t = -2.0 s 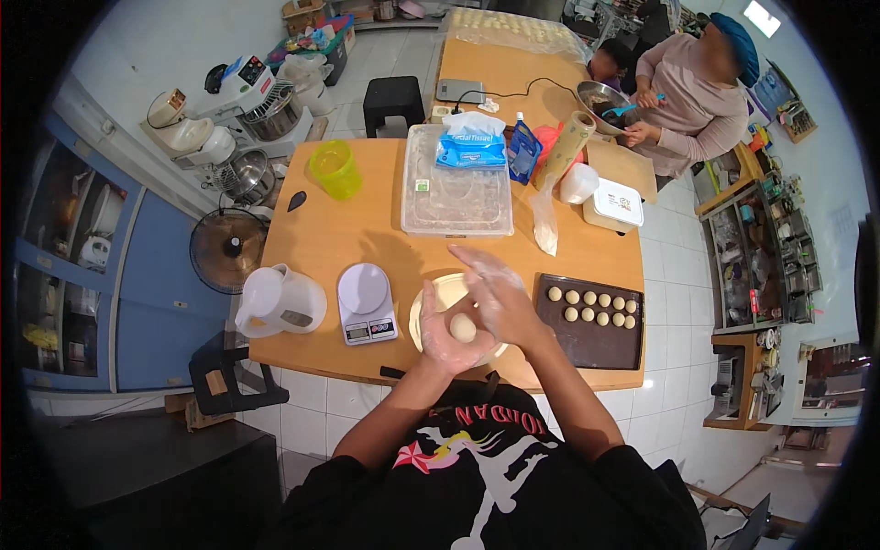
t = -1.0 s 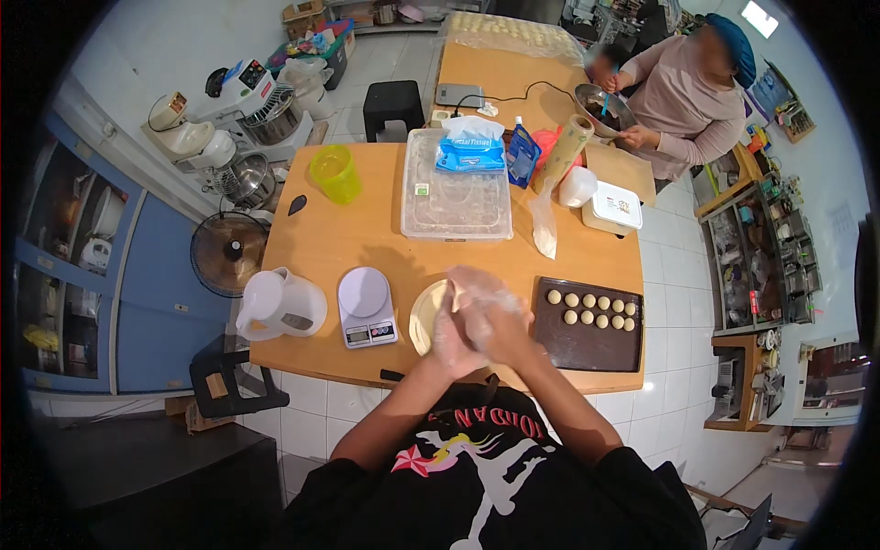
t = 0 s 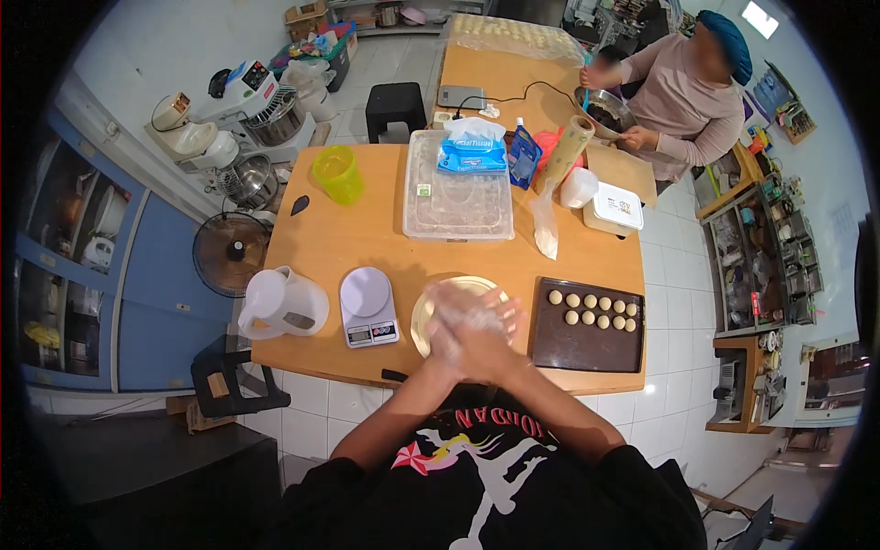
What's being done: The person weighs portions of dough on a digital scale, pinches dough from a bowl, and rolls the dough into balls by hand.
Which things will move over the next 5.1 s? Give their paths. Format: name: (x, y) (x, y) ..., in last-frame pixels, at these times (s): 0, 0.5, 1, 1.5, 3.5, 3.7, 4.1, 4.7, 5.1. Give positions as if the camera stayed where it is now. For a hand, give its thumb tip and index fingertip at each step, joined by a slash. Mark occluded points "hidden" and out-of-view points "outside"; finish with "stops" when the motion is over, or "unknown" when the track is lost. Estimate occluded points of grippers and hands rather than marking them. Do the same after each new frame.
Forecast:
small pale dough ball: hidden (470, 328) hidden hidden hidden hidden hidden (456, 313) (452, 317)
left hand: (431, 288)/(489, 277) (426, 287)/(498, 281) (429, 293)/(492, 282) (432, 286)/(491, 270) (436, 284)/(488, 271) (432, 287)/(489, 279) (430, 278)/(489, 272) (419, 270)/(474, 260) (419, 272)/(453, 272)
right hand: (433, 332)/(434, 293) (454, 320)/(447, 291) (436, 328)/(436, 295) (457, 313)/(460, 279) (462, 305)/(467, 270) (451, 309)/(453, 272) (441, 323)/(431, 292) (524, 260)/(482, 236) (510, 267)/(482, 239)

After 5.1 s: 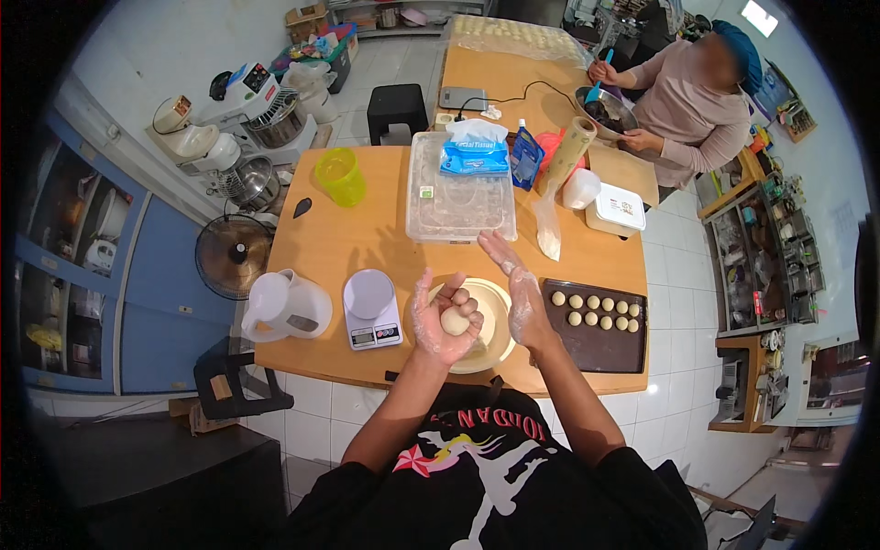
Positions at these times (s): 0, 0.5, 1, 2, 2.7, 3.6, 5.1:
left hand: (421, 276)/(456, 275) (443, 272)/(483, 257) (435, 283)/(488, 273) (452, 278)/(507, 273) (438, 281)/(495, 271) (438, 283)/(482, 276) (436, 286)/(493, 280)
right hand: (513, 270)/(484, 242) (452, 303)/(448, 266) (451, 311)/(447, 277) (453, 306)/(456, 274) (435, 345)/(425, 311) (460, 317)/(457, 287) (432, 322)/(432, 297)

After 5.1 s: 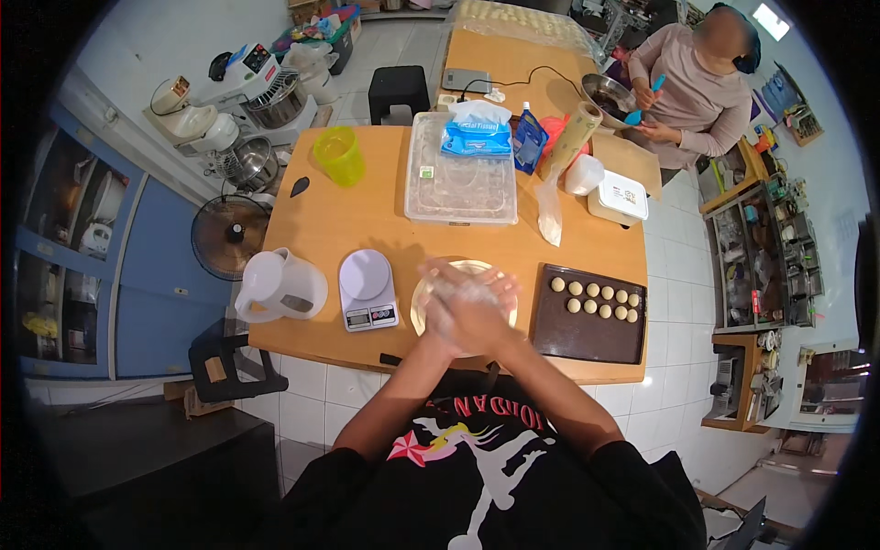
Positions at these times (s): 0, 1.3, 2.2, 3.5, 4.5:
left hand: (434, 267)/(493, 262) (426, 271)/(479, 263) (428, 282)/(489, 278) (421, 281)/(483, 277) (433, 271)/(461, 269)
right hand: (429, 303)/(430, 277) (434, 320)/(431, 293) (449, 312)/(445, 284) (441, 312)/(443, 283) (479, 279)/(470, 252)

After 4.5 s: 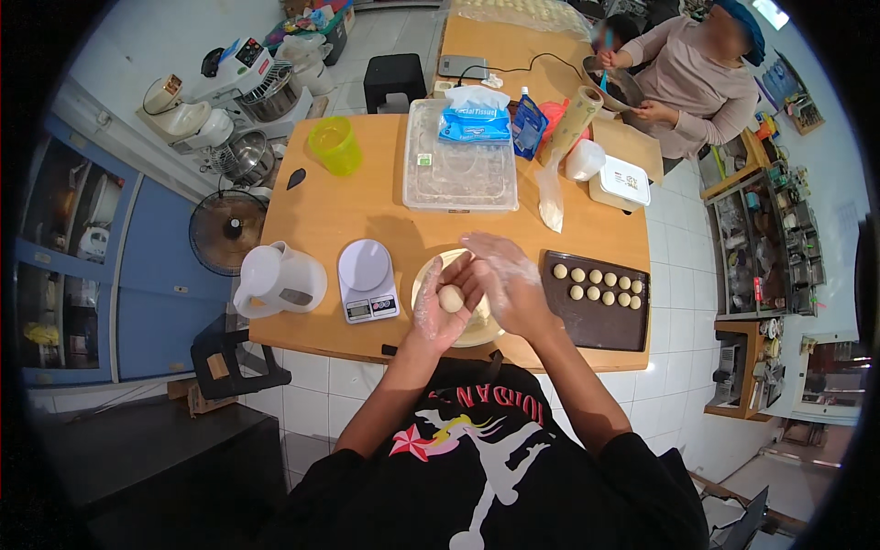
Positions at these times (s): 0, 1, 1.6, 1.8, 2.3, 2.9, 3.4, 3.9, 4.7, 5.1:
left hand: (431, 261)/(459, 258) (420, 269)/(492, 254) (424, 268)/(486, 260) (426, 261)/(485, 256) (436, 268)/(488, 265) (430, 269)/(477, 260) (424, 262)/(484, 257) (431, 254)/(477, 254) (420, 251)/(463, 257) (439, 249)/(465, 254)
right hand: (478, 268)/(468, 241) (434, 298)/(427, 269) (447, 296)/(443, 276) (441, 313)/(433, 292) (458, 298)/(457, 270) (452, 301)/(448, 269) (441, 320)/(433, 289) (456, 280)/(452, 254) (469, 286)/(458, 249) (497, 291)/(486, 267)

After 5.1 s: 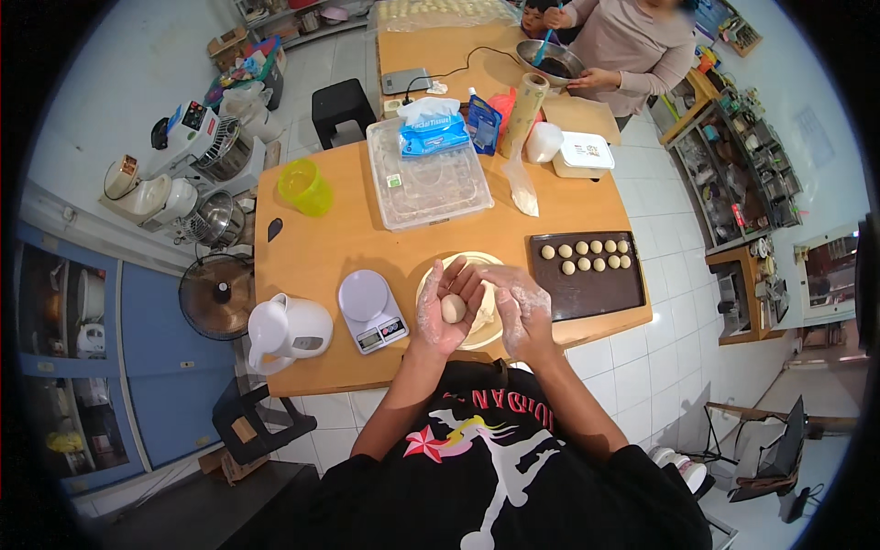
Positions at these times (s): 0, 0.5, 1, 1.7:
small pale dough ball: (452, 308) hidden hidden (547, 277)
left hand: (434, 263)/(459, 261) (453, 278)/(479, 269) (498, 286)/(510, 285) (539, 275)/(541, 274)
right hand: (501, 287)/(484, 268) (460, 296)/(458, 270) (507, 316)/(512, 294) (546, 284)/(555, 271)

